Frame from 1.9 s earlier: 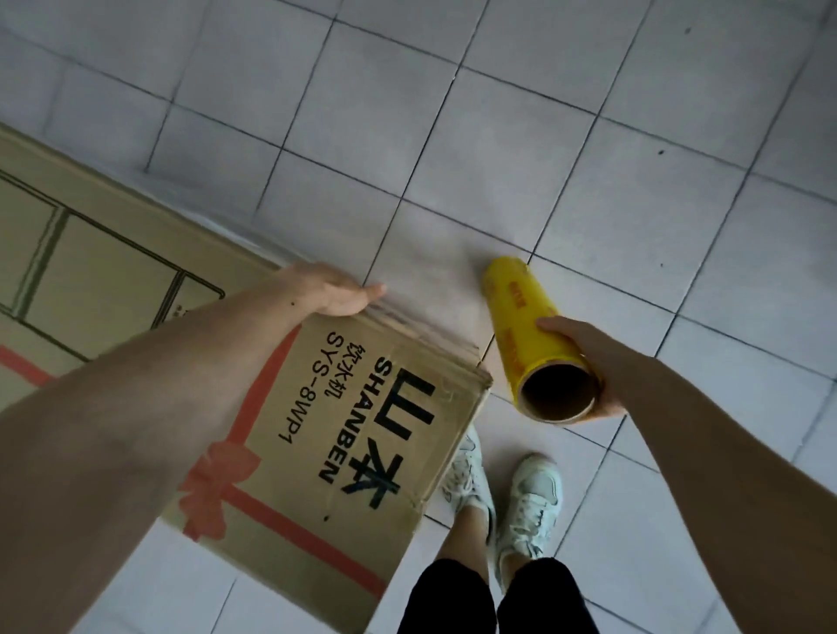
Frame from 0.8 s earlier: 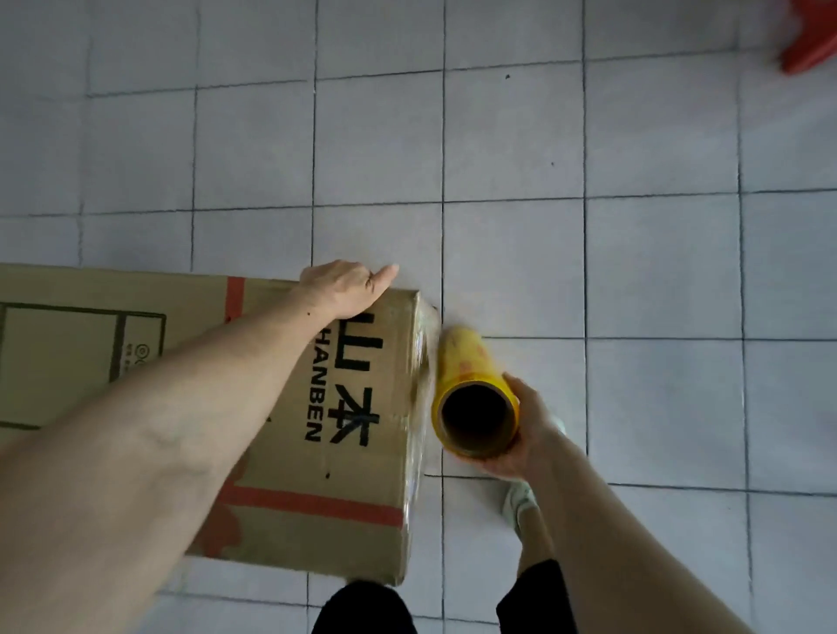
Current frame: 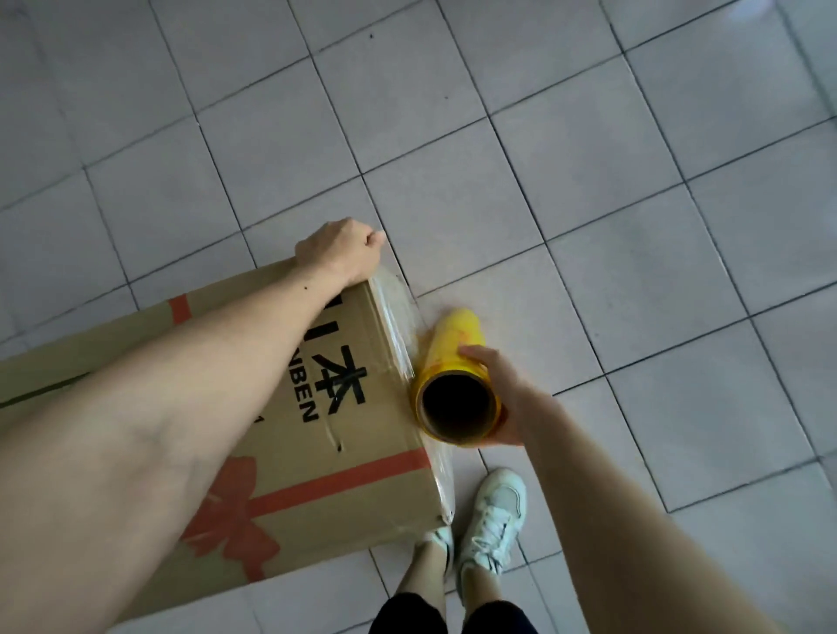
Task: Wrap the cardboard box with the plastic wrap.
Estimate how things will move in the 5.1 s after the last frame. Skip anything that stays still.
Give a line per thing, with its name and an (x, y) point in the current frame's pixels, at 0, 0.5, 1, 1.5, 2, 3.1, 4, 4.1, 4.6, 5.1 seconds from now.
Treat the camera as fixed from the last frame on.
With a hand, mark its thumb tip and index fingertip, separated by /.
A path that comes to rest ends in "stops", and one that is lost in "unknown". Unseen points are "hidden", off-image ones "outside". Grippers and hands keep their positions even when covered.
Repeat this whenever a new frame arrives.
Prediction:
yellow roll of plastic wrap: (456, 379) (464, 391) (498, 461) (480, 470) (464, 561) (361, 574) (281, 607) (289, 595) (263, 620) (226, 606)
left hand: (376, 229)/(362, 257) (425, 285)/(406, 272) (420, 310)/(371, 284) (439, 396)/(418, 361) (436, 409)/(420, 370) (475, 510)/(443, 457) (430, 559)/(466, 485) (402, 569)/(447, 512) (353, 564)/(390, 517) (314, 588)/(351, 537)
right hand: (447, 346)/(453, 379) (473, 351)/(475, 355) (504, 451)/(490, 487) (469, 407)/(492, 421) (486, 578)/(441, 576) (381, 600)/(358, 595) (296, 629)/(258, 597) (307, 618)/(286, 602) (289, 621)/(268, 606) outside/(246, 615)

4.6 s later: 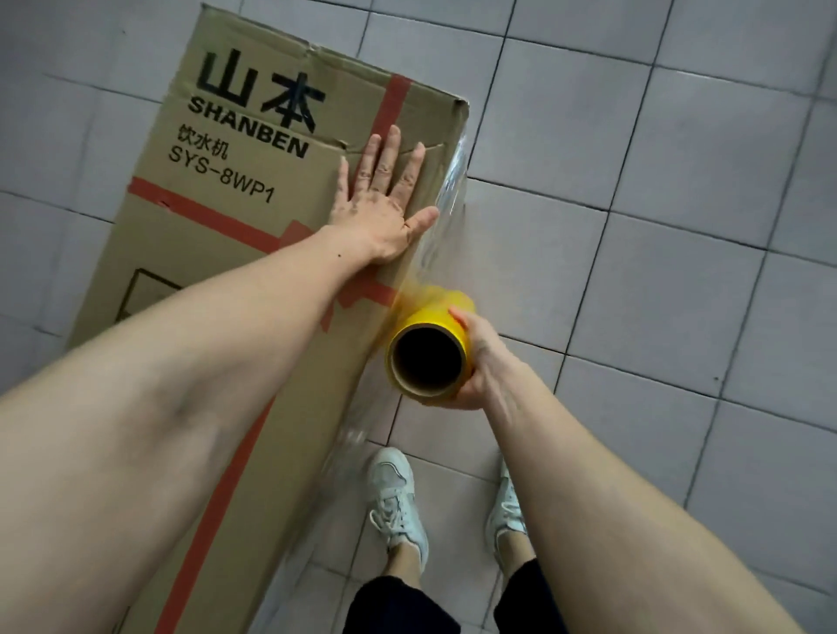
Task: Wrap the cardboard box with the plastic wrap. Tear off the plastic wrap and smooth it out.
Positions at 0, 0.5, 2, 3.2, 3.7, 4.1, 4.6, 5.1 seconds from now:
yellow roll of plastic wrap: (430, 344) (401, 380) (354, 514) (332, 534) (364, 559) (371, 559) (375, 558) (377, 566)
left hand: (431, 209)/(415, 145) (423, 248)/(403, 181) (373, 346)/(366, 291) (358, 409)/(326, 349) (386, 577)/(313, 515) (367, 555)/(316, 512) (362, 554)/(325, 513) (363, 559)/(334, 521)
right hand: (440, 306)/(429, 347) (430, 373)/(427, 380) (377, 503)/(335, 520) (357, 518)/(329, 557) (359, 513)/(392, 544) (334, 500)/(307, 483) (306, 501)/(307, 479) (305, 491)/(305, 472)

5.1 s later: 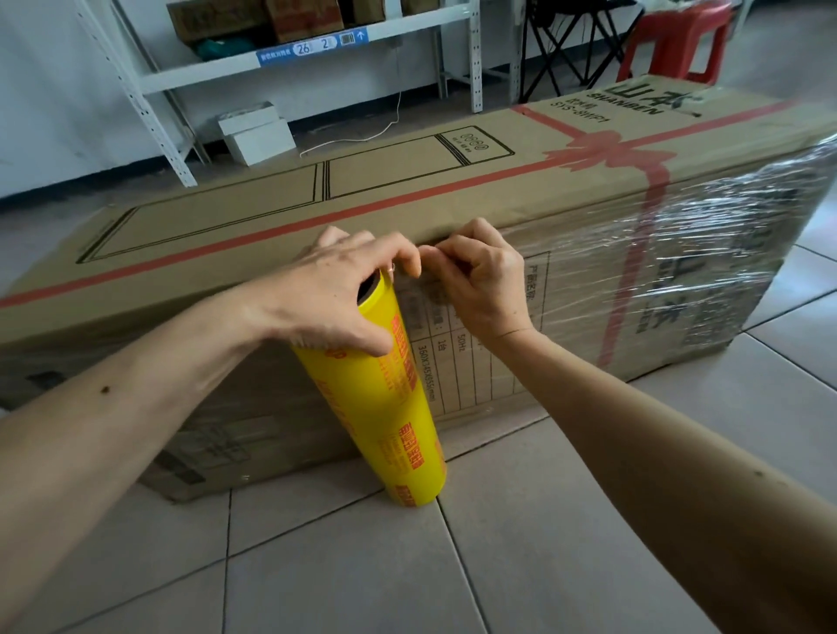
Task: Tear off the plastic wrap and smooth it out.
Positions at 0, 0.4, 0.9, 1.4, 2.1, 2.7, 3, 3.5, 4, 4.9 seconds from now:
yellow roll of plastic wrap: (377, 392) (374, 394) (381, 395) (402, 402) (369, 383) (357, 386) (341, 388) (344, 377) (341, 371) (335, 373)
left hand: (391, 342)/(421, 275) (400, 372)/(408, 276) (433, 377)/(399, 303) (454, 411)/(391, 335) (440, 381)/(408, 319) (402, 350)/(391, 323) (392, 367)/(375, 345) (429, 365)/(393, 331) (445, 375)/(408, 342) (447, 404)/(408, 373)
right hand: (427, 246)/(432, 255) (453, 278)/(431, 287) (447, 272)/(426, 275) (453, 270)/(428, 278) (466, 276)/(425, 302) (467, 281)/(427, 304) (466, 284)/(425, 304) (466, 304)/(423, 327) (466, 314)/(423, 341) (469, 332)/(427, 362)

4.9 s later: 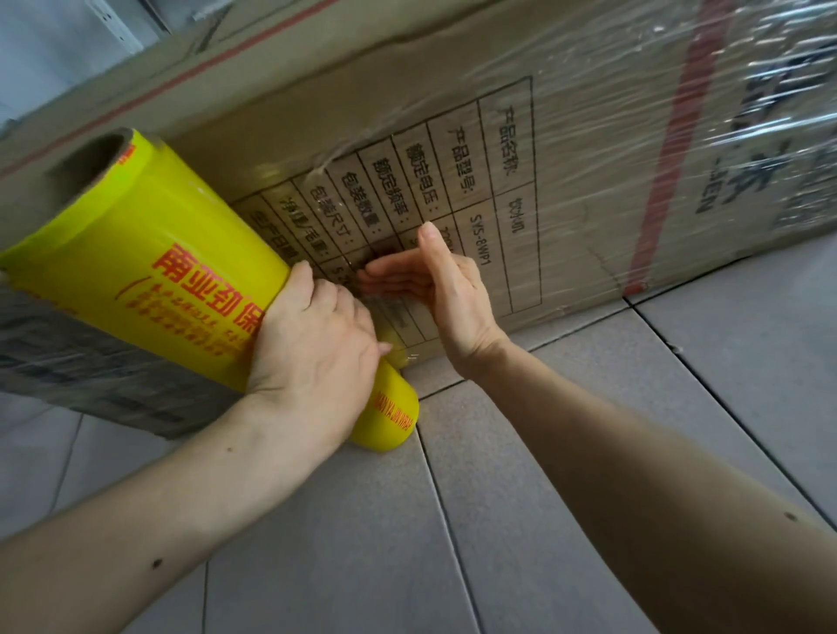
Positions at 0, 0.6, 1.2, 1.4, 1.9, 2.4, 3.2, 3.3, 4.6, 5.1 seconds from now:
yellow roll of plastic wrap: (229, 301) (235, 304) (238, 296) (233, 304) (229, 308) (215, 302) (211, 298) (210, 299) (221, 314) (166, 458)
left hand: (394, 332)/(349, 294) (401, 357)/(364, 322) (416, 361)/(378, 322) (415, 375)/(384, 342) (412, 391)/(397, 338) (363, 428)/(400, 378) (399, 451)/(390, 365) (401, 451)/(388, 368) (317, 492)/(282, 436) outside/(156, 529)
right hand: (426, 230)/(374, 277) (442, 242)/(388, 289) (452, 275)/(398, 314) (443, 264)/(391, 308) (451, 282)/(400, 325) (444, 284)/(397, 321) (432, 283)/(394, 327) (430, 288)/(395, 331) (256, 426)/(291, 308) (138, 625)/(223, 454)

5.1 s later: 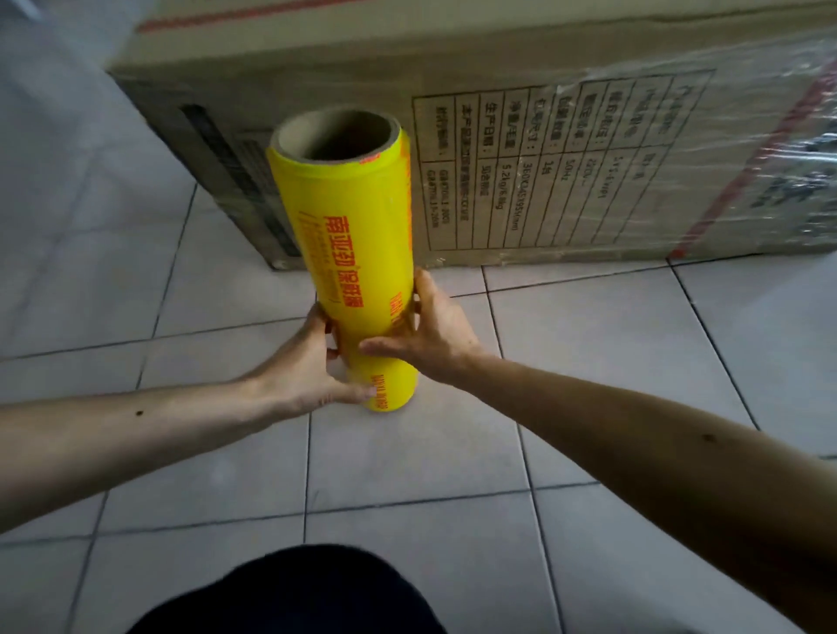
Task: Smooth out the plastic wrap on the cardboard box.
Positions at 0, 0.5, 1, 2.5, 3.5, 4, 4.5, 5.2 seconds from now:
yellow roll of plastic wrap: (356, 261) (295, 309) (387, 386) stops
left hand: (382, 390)/(351, 302) (383, 414)/(321, 339) (591, 133)/(542, 46) outside (726, 3)/outside outside outside outside
right hand: (359, 344)/(400, 268) (340, 399)/(364, 309) (571, 237)/(541, 171) (704, 160)/(685, 96) unknown

